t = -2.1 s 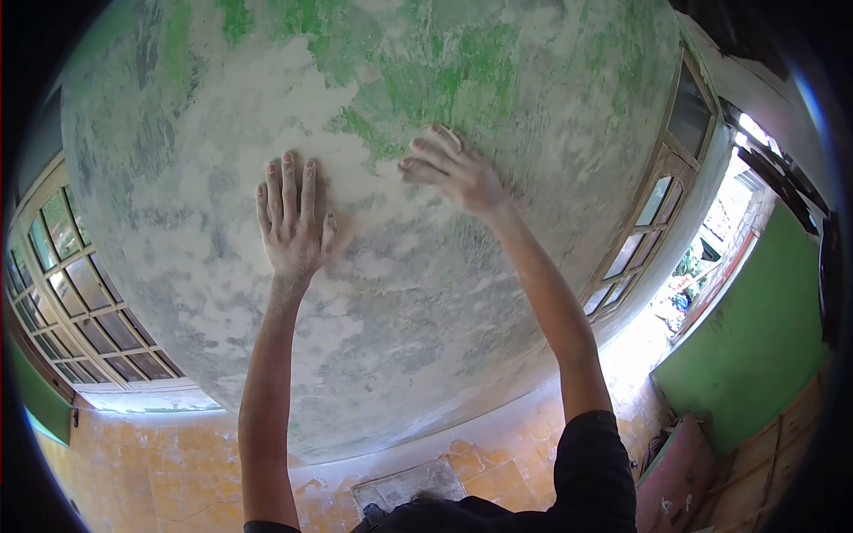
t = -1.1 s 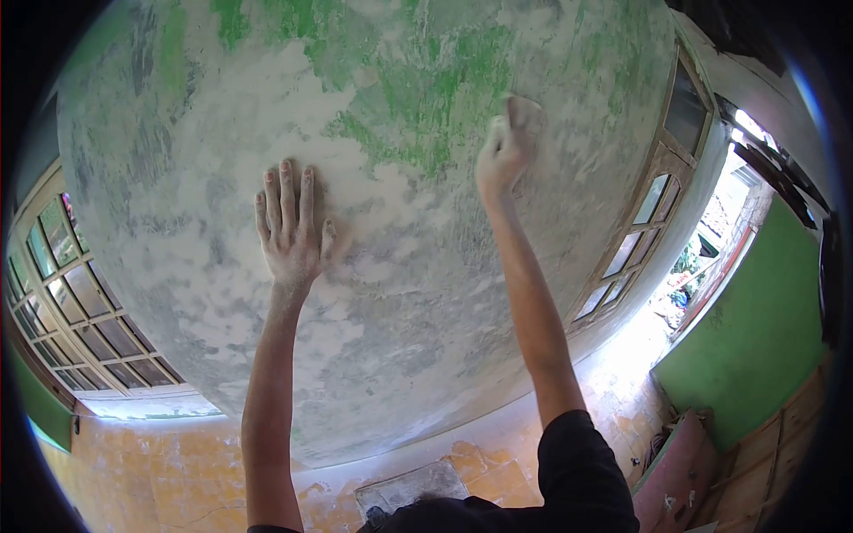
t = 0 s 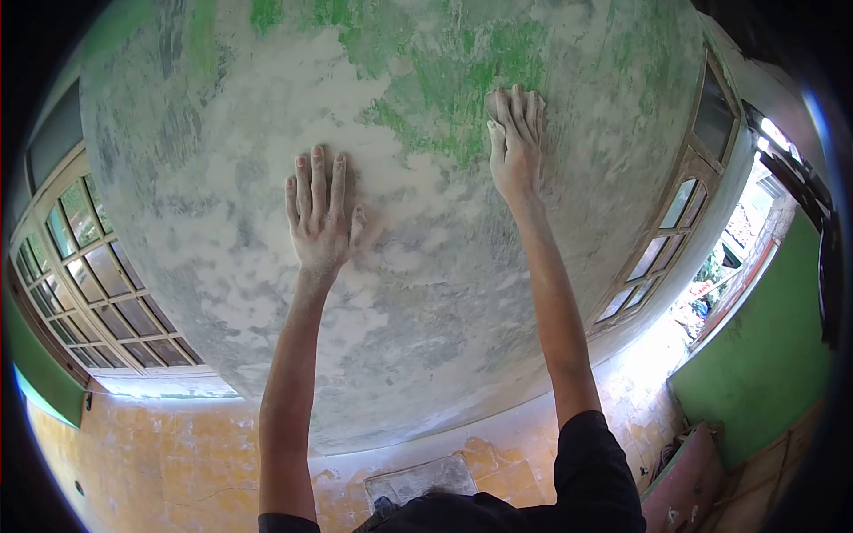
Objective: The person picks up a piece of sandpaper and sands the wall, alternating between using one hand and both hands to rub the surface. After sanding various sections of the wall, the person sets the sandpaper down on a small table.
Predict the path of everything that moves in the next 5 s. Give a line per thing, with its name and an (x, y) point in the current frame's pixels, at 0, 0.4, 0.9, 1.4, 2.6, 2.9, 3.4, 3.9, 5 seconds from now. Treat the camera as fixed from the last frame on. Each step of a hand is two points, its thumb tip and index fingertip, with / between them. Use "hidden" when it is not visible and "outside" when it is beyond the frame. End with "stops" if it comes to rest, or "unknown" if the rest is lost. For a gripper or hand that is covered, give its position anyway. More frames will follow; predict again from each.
dusty piece of sandpaper: (513, 107) (501, 100) (463, 149) (513, 110) (473, 132) (443, 149) (464, 128) (467, 102) (438, 157)
left hand: (359, 202)/(338, 157) (360, 203)/(337, 158) (363, 203)/(336, 158) (360, 204)/(336, 159) (375, 269)/(341, 208) (375, 274)/(341, 207) stops
right hand: (496, 122)/(502, 92) (477, 117)/(483, 87) (475, 148)/(462, 126) (494, 127)/(484, 114) (478, 136)/(457, 121) (454, 158)/(434, 140) (468, 140)/(452, 116) (472, 121)/(451, 103) (456, 156)/(419, 145)

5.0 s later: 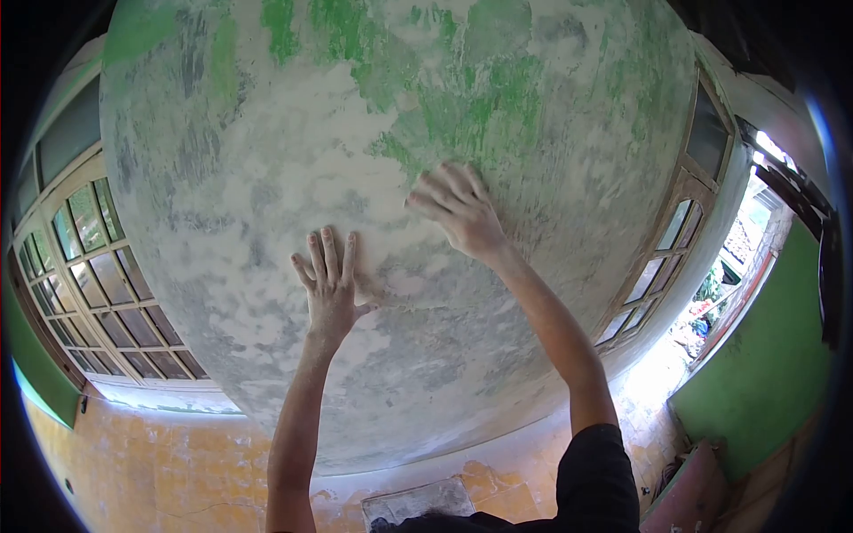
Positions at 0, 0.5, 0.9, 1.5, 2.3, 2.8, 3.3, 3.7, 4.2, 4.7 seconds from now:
dusty piece of sandpaper: (440, 188) (415, 167) (433, 148) (486, 109) (537, 165) (523, 155) (474, 169) (491, 169) (453, 193) (549, 148)
right hand: (456, 187)/(423, 176) (426, 178)/(398, 172) (456, 152)/(437, 128) (465, 134)/(446, 111) (514, 174)/(514, 151) (493, 166)/(491, 148) (465, 181)/(456, 160) (492, 183)/(476, 163) (446, 211)/(425, 204) (515, 159)/(522, 132)

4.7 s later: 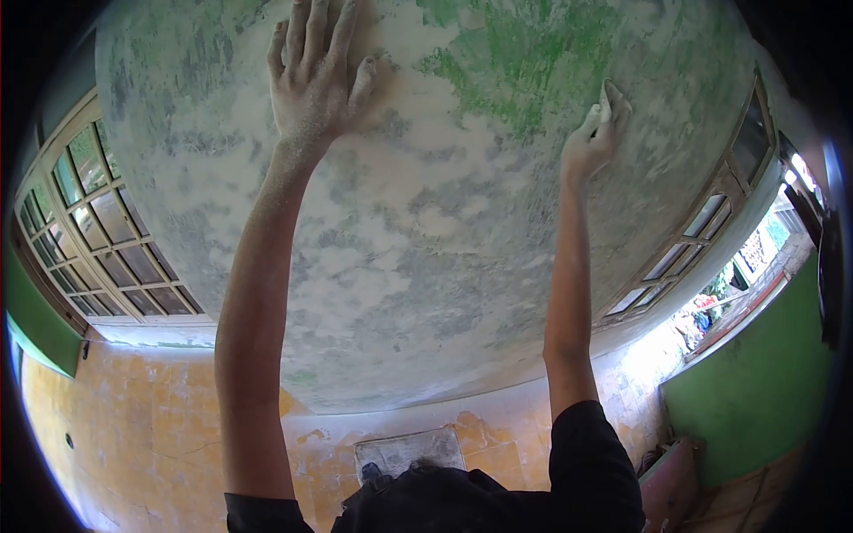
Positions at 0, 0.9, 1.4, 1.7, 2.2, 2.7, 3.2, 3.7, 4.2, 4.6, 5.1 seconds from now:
dusty piece of sandpaper: (614, 105) (520, 85) (529, 40) (442, 23) outside outside outside outside outside (474, 27) (491, 89)
left hand: (373, 55)/outside (365, 56)/outside (368, 60)/outside (367, 68)/(353, 5) (363, 77)/(347, 15) stops
right hand: (576, 109)/(589, 82) (524, 107)/(496, 86) (519, 58)/(505, 38) (463, 30)/(448, 2) outside outside outside outside outside (471, 49)/(447, 35) (492, 104)/(471, 89)

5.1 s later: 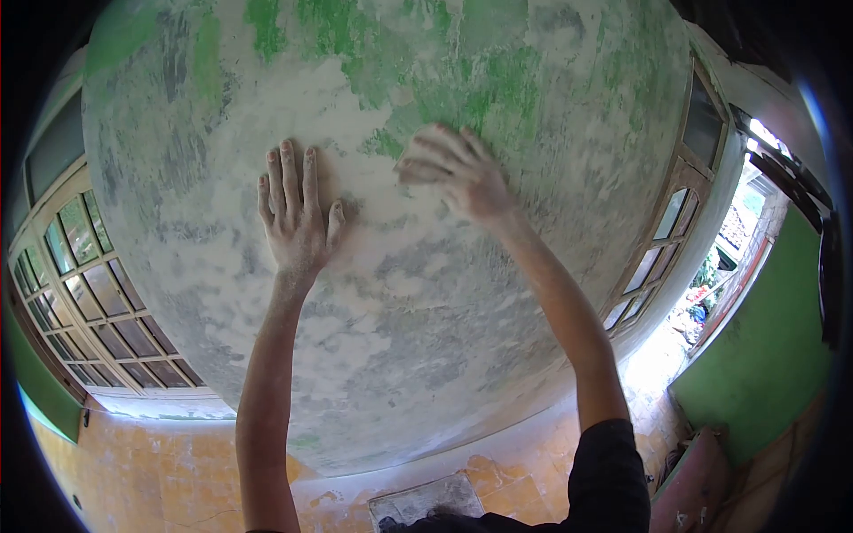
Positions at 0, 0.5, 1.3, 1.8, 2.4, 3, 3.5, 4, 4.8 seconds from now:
dusty piece of sandpaper: (429, 156) (509, 144) (549, 175) (505, 146) (480, 141) (503, 108) (524, 45) (554, 24) (586, 10)
left hand: (333, 199)/(305, 149) (342, 223)/(312, 179) (345, 136)/(342, 78) (340, 87)/(339, 29) (372, 143)/(344, 91) (376, 154)/(346, 100) unknown
right hand: (432, 170)/(412, 159) (491, 161)/(485, 136) (505, 180)/(505, 154) (496, 164)/(493, 145) (443, 172)/(431, 157) (481, 135)/(484, 109) (519, 55)/(526, 32) (538, 26)/(546, 10) outside

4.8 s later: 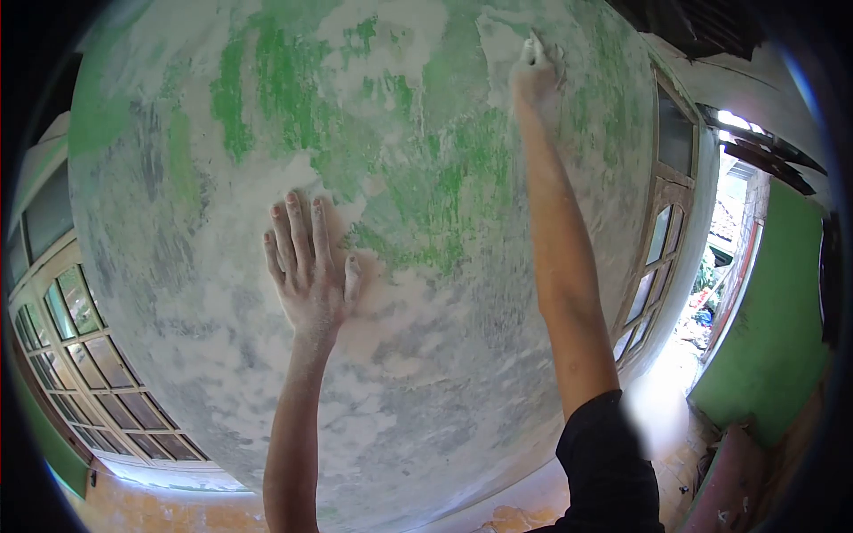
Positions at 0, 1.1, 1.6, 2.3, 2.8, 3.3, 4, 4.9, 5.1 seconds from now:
dusty piece of sandpaper: (544, 53) (229, 88) (507, 17) (427, 81) (542, 160) (441, 273) (477, 227) (400, 180) (262, 263)
left hand: (348, 250)/(311, 202) (358, 288)/(322, 234) (356, 306)/(329, 257) (324, 321)/(309, 274) (252, 182)/(214, 133) (254, 188)/(218, 137) (254, 189)/(215, 139) (218, 281)/(196, 239) (214, 292)/(194, 252)
right hand: (518, 43)/(522, 31) (242, 108)/(222, 88) (475, 10)/outside (394, 93)/(409, 51) (518, 178)/(538, 155) (429, 304)/(441, 263) (445, 262)/(461, 223) (369, 205)/(365, 172) (273, 283)/(239, 261)

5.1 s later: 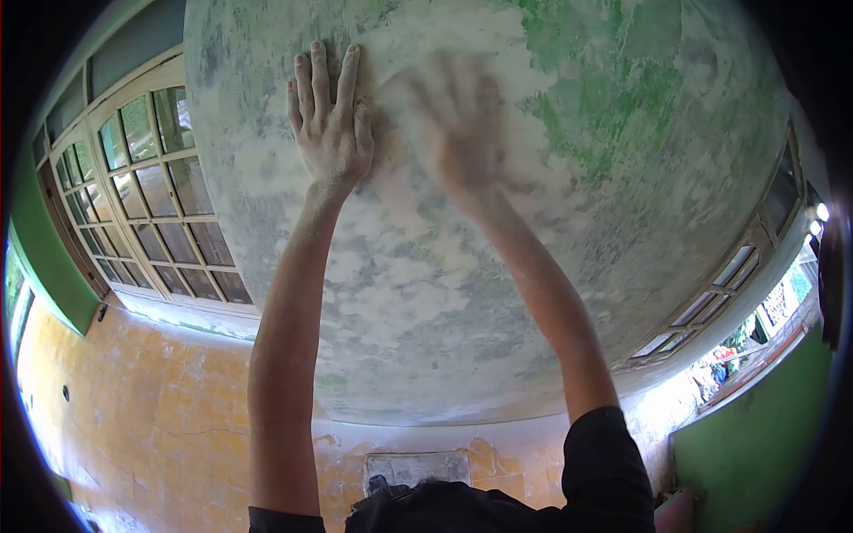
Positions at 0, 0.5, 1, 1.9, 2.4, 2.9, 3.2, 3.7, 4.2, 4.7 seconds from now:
dusty piece of sandpaper: (429, 88) (599, 101) (657, 175) (622, 143) (686, 118) (683, 149) (672, 159) (673, 144) (636, 203) (548, 298)
left hand: (360, 98)/(356, 49) (340, 131)/(323, 83) (347, 130)/(326, 82) (471, 146)/(410, 93) (537, 118)/(508, 53) unknown
right hand: (428, 114)/(407, 76) (563, 103)/(568, 73) (643, 175)/(657, 159) (575, 155)/(612, 124) (646, 109)/(680, 100) (651, 140)/(685, 138) (616, 161)/(645, 134) (638, 136)/(668, 131) (596, 201)/(629, 192) (552, 310)/(553, 297)

